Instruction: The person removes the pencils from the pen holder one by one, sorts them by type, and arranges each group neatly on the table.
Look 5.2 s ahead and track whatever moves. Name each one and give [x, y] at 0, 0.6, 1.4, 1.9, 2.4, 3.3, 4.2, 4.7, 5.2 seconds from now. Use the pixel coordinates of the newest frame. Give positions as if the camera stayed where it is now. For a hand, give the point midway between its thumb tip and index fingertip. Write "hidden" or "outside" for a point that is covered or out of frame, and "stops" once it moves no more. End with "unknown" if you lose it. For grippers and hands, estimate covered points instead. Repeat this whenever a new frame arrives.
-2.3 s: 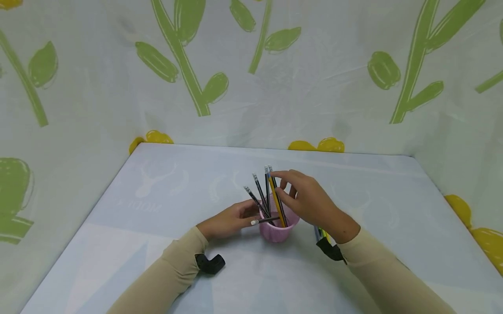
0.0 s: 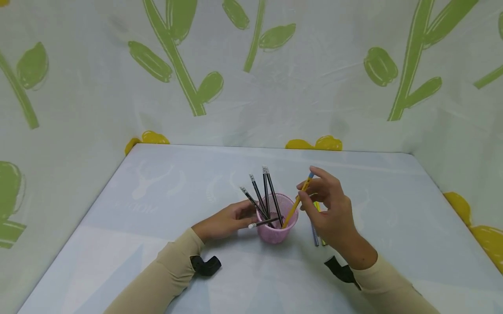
orange pencil with blue cap: [298, 201] [321, 189] [327, 188] [329, 194] [328, 198] [325, 206] [323, 212] stops
right hand: [303, 184] [335, 168] [330, 160] [330, 162] [326, 170] [322, 183] [316, 192] stops

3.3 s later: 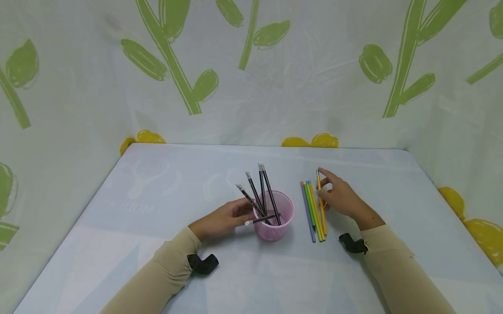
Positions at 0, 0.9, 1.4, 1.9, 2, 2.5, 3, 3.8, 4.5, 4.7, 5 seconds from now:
orange pencil with blue cap: [321, 203] [320, 209] [321, 210] [322, 211] [322, 211] [320, 212] [315, 195] stops
right hand: [318, 180] [312, 190] [312, 191] [313, 192] [312, 192] [311, 189] [291, 187] [274, 210] stops

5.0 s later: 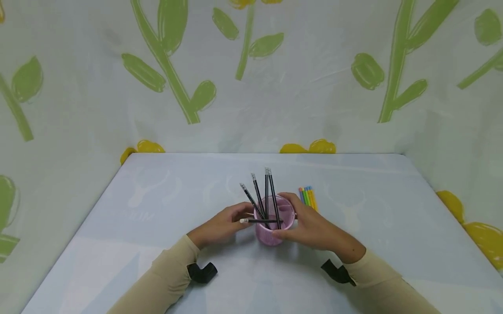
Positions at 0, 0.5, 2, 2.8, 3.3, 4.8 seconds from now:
black striped pencil with eraser: [261, 221] [261, 221] [257, 216] [246, 210] [235, 203] [225, 208]
left hand: [254, 217] [232, 195] [246, 213] [229, 199] [214, 187] [215, 173]

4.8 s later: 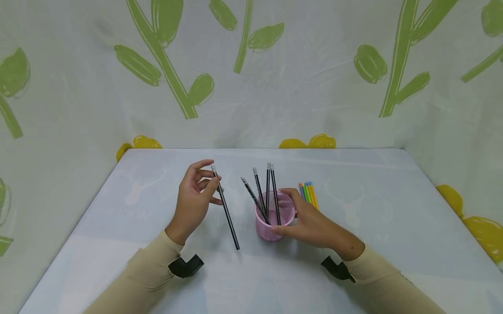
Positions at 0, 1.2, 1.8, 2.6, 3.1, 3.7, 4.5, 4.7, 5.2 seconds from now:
black striped pencil with eraser: [226, 208] [239, 225] [237, 226] stops
black striped pencil with eraser: [255, 201] [255, 201] [255, 201] [255, 201] [257, 202] [259, 203] [254, 201] [252, 199] [245, 194]
left hand: [214, 170] [242, 194] [241, 195] [238, 184] [249, 186] [251, 189] [246, 185] [243, 182] [227, 171]

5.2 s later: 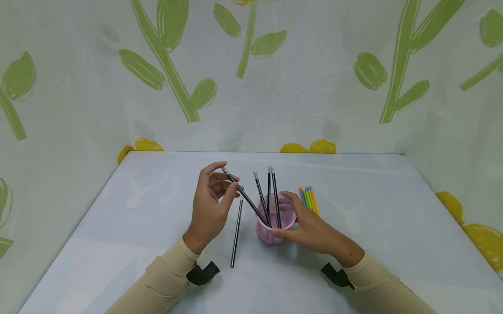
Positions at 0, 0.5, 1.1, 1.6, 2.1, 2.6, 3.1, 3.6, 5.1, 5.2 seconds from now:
black striped pencil with eraser: [246, 197] [224, 185] [228, 212] [231, 220] [234, 225] [234, 228] [234, 230] [234, 230] [233, 250] [233, 250]
left hand: [229, 174] [199, 157] [228, 175] [234, 188] [240, 195] [241, 199] [241, 201] [241, 199] [259, 187] [259, 187]

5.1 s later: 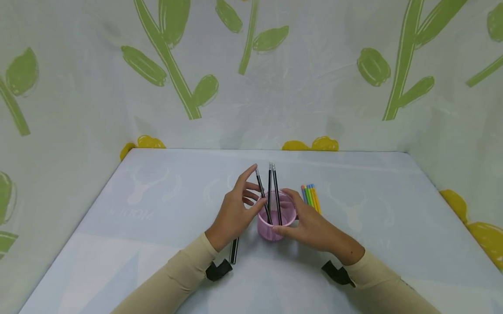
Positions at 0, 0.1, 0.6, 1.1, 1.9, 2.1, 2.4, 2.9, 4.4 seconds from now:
black striped pencil with eraser: [263, 196] [263, 196] [264, 197] [263, 198] [258, 194] [256, 191] [247, 184] [229, 176] [232, 219]
left hand: [260, 184] [260, 184] [260, 185] [259, 186] [250, 175] [246, 172] [234, 164] [212, 151] [237, 192]

